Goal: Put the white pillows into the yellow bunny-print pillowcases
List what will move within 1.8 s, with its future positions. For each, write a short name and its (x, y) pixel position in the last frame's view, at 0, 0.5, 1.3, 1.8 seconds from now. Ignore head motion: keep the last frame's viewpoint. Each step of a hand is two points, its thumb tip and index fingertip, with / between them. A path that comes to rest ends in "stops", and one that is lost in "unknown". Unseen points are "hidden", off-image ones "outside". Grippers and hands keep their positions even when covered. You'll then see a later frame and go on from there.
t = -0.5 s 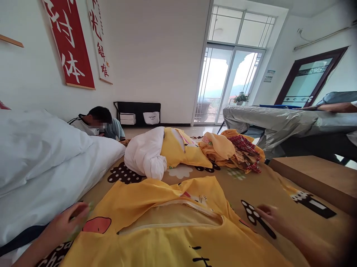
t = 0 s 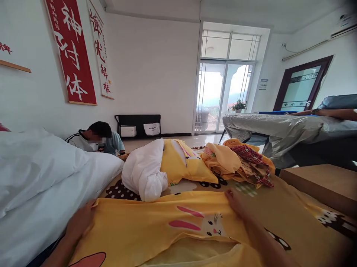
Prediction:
white pillow: (144, 169) (144, 167) (135, 166) (135, 166)
yellow bunny-print pillowcase: (165, 236) (166, 224) (166, 237) (166, 237)
left hand: (95, 210)/(100, 205) (160, 195)/(167, 190) (137, 195)/(143, 192) (102, 205)/(103, 205)
right hand: (224, 194)/(223, 197) (218, 200)/(212, 197) (219, 200)/(214, 196) unknown

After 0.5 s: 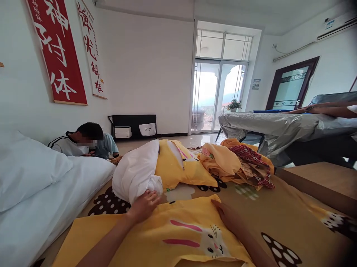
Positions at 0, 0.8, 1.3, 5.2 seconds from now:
white pillow: (137, 172) (127, 171) stops
yellow bunny-print pillowcase: (162, 239) outside stops
left hand: (155, 204)/(162, 198) (129, 205)/(136, 201) (87, 220)/(88, 219) unknown

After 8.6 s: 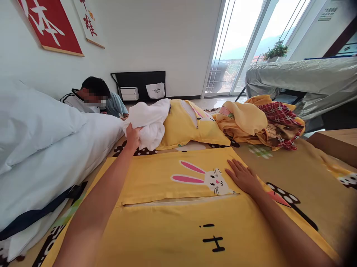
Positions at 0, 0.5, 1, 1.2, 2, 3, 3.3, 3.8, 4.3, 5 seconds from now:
white pillow: (148, 124) (174, 203) (221, 217) (306, 154) (241, 187) (238, 209) (226, 206) (232, 204) (240, 220) (219, 225)
left hand: (144, 121)/(140, 120) outside outside (109, 227)/(69, 181) (167, 224)/(161, 181) (167, 225)/(161, 212) (146, 216)/(138, 192) outside/(174, 245) outside/(198, 259) outside/(119, 247)
right hand: (227, 170)/(227, 162) (198, 160)/(188, 156) (224, 135)/(196, 100) unknown

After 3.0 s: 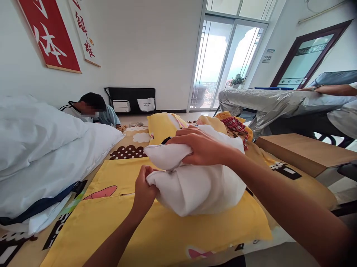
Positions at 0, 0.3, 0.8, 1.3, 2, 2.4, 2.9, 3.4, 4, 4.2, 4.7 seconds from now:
white pillow: (198, 174) (192, 174) (194, 170) (193, 172) (191, 193) (194, 191) (186, 174) (208, 168) (204, 169) (203, 167) (201, 173)
left hand: (158, 182)/(155, 175) (147, 172)/(142, 163) (159, 219)/(162, 195) (173, 210)/(173, 190) (135, 223)/(127, 203) (149, 218)/(147, 207) (147, 203)/(143, 200) unknown
right hand: (183, 157)/(168, 151) (174, 155)/(160, 153) (188, 129)/(184, 128) (176, 144)/(174, 139) (150, 184)/(150, 190) (147, 189)/(147, 188) (162, 210)/(150, 182) (178, 170)/(170, 166) (169, 167)/(165, 162) (168, 161)/(166, 155) (167, 180)/(160, 172)

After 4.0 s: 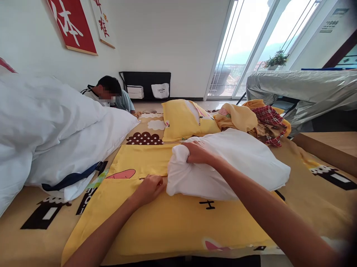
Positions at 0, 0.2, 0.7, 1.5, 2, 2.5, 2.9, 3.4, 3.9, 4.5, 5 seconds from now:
white pillow: (229, 165) (227, 162) (226, 169) (221, 164) (224, 164) (226, 164) (223, 166) (223, 167) (223, 162) (230, 173) (232, 183)
yellow bunny-print pillowcase: (170, 208) (171, 206) (172, 212) (175, 214) (179, 218) (183, 218) (184, 222) (186, 221) (189, 222) (183, 217) (173, 224)
left hand: (164, 187)/(161, 191) (162, 184)/(160, 190) (166, 181)/(171, 177) (165, 160)/(169, 161) (175, 187)/(172, 191) (175, 173)/(173, 178) (172, 182)/(166, 189) (177, 193)/(173, 195) (194, 195)/(194, 200) (180, 185)/(172, 191) (163, 156)/(163, 149)
right hand: (189, 159)/(184, 152) (188, 152)/(185, 145) (187, 172)/(179, 163) (177, 163)/(173, 156) (174, 164)/(171, 155) (169, 172)/(166, 168) (185, 175)/(179, 164) (183, 185)/(174, 172) (193, 175)/(189, 177) (185, 142)/(184, 136) (182, 166)/(181, 151)

